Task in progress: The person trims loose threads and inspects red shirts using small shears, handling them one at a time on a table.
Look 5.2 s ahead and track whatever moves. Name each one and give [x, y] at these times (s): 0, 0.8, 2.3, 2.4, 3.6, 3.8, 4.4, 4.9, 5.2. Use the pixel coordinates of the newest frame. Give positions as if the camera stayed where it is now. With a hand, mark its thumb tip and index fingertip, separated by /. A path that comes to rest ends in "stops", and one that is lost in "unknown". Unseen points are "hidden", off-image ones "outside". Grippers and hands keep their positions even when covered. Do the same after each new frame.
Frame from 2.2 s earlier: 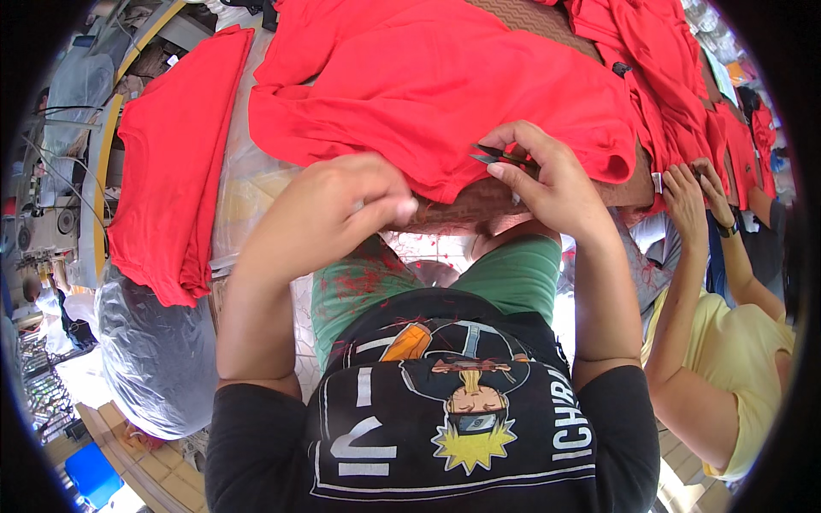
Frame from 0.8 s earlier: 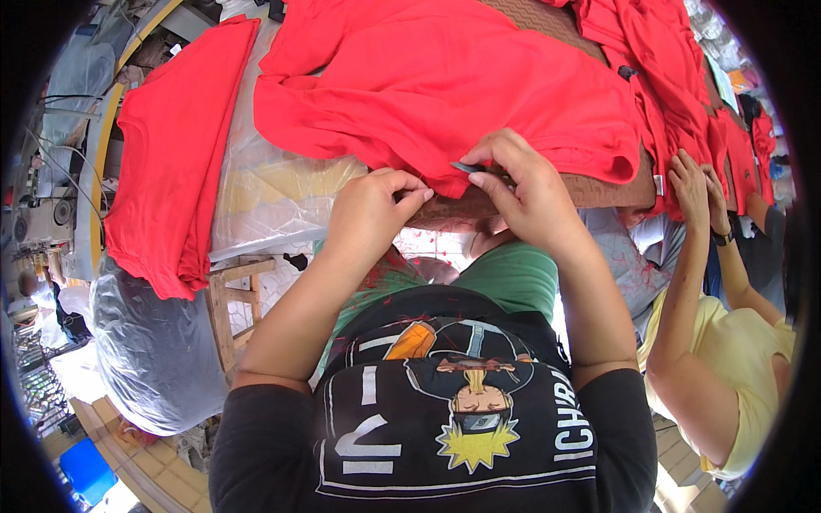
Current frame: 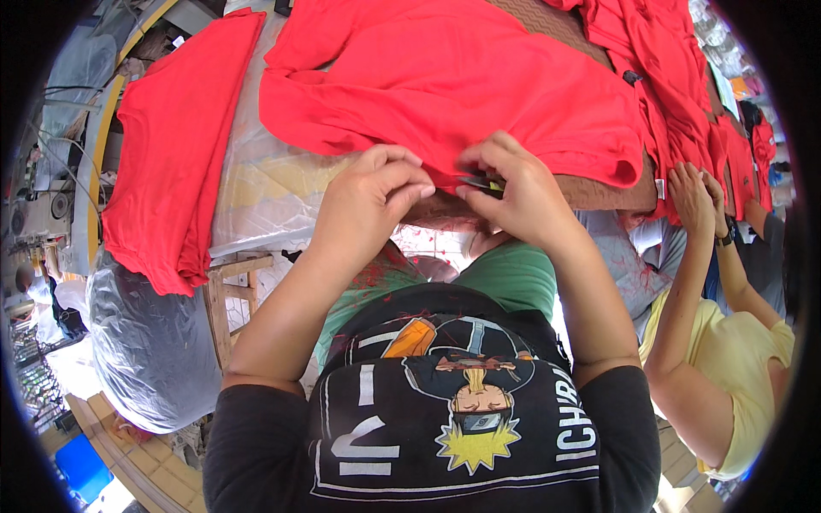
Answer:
red sleeveless shirt: [455, 92] [463, 95] [480, 90] [481, 90] [472, 103] [477, 107] [483, 97] [493, 63] [444, 81]
small yellow-handled thread shears: [484, 185] [541, 129] [572, 168] [562, 171] [579, 144] [592, 149] [616, 153] [639, 160] [593, 134]
left hand: [427, 188]/[423, 181] [390, 253]/[372, 240] [480, 162]/[486, 119] [479, 163]/[486, 121] [471, 226]/[477, 214] [419, 264]/[425, 253] [501, 237]/[509, 207] outside [311, 87]/[307, 74]
right hand: [468, 187]/[470, 164] [521, 141]/[531, 117] [524, 162]/[537, 147] [522, 168]/[536, 149] [554, 141]/[570, 123] [567, 145]/[582, 126] [590, 145]/[606, 128] [608, 137]/[620, 126] [568, 126]/[583, 107]

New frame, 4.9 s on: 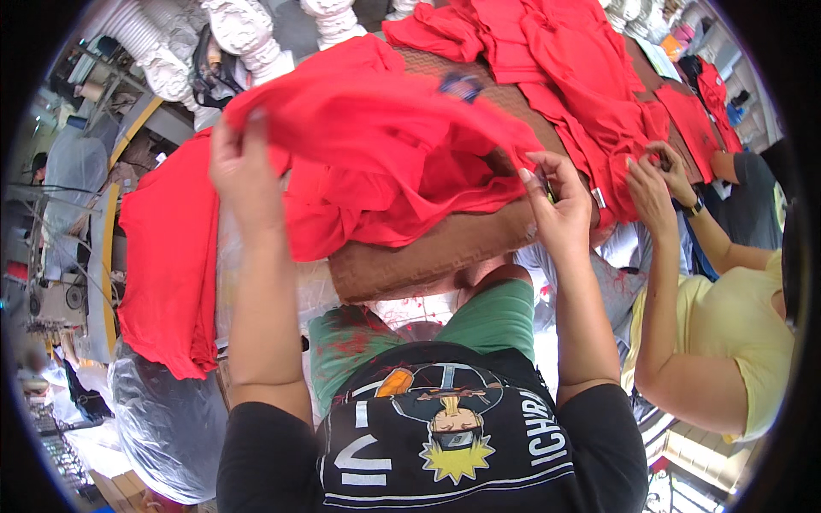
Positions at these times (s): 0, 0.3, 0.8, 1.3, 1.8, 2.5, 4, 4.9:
red sleeveless shirt: [391, 154] [373, 174] [365, 185] [341, 284] [372, 74] [416, 183] [282, 94] [322, 106]
small yellow-handled thread shears: [545, 186] [493, 182] [532, 154] [612, 88] [675, 37] [561, 161] [527, 136] [527, 136]
left hand: [278, 115]/[275, 102] [271, 201]/[266, 189] [202, 224]/[209, 206] [110, 386]/[118, 381] [198, 136]/[168, 81] [383, 258]/[380, 232] [66, 142]/[87, 127] [145, 230]/[161, 214]
right hand: [517, 175]/[527, 160] [479, 179]/[490, 157] [512, 160]/[513, 150] [647, 286]/[651, 257] [640, 15]/[637, 9] [551, 156]/[550, 150] outside [559, 81]/[556, 96]

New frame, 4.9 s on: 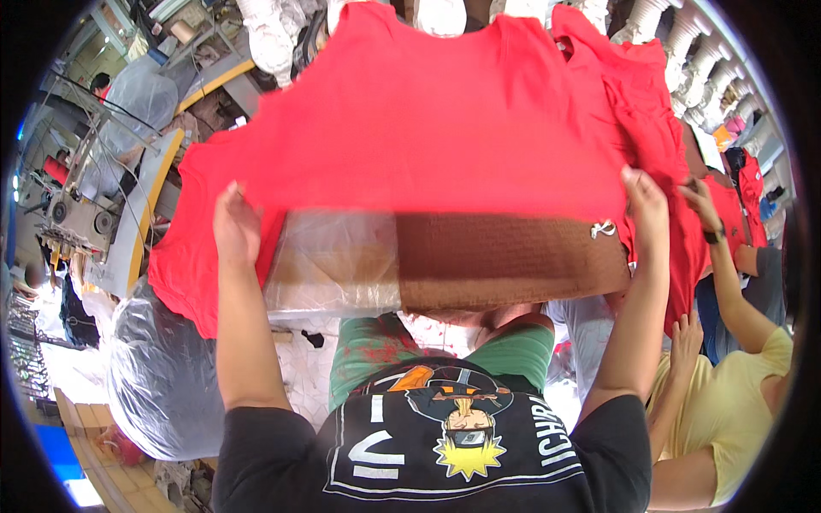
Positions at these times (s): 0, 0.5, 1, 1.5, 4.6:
red sleeveless shirt: [436, 128] [434, 194] [310, 220] [274, 237] [274, 237]
red sleeveless shirt: [393, 125] [393, 125] [393, 125] [393, 125] [451, 162]
left hand: [227, 177]/[247, 168] [327, 237]/[309, 227] [151, 205]/[165, 191] [213, 322]/[204, 325] outside
right hand: [633, 169]/[627, 180] [554, 254]/[574, 262] [551, 36]/[522, 35] [374, 78]/[367, 81] outside

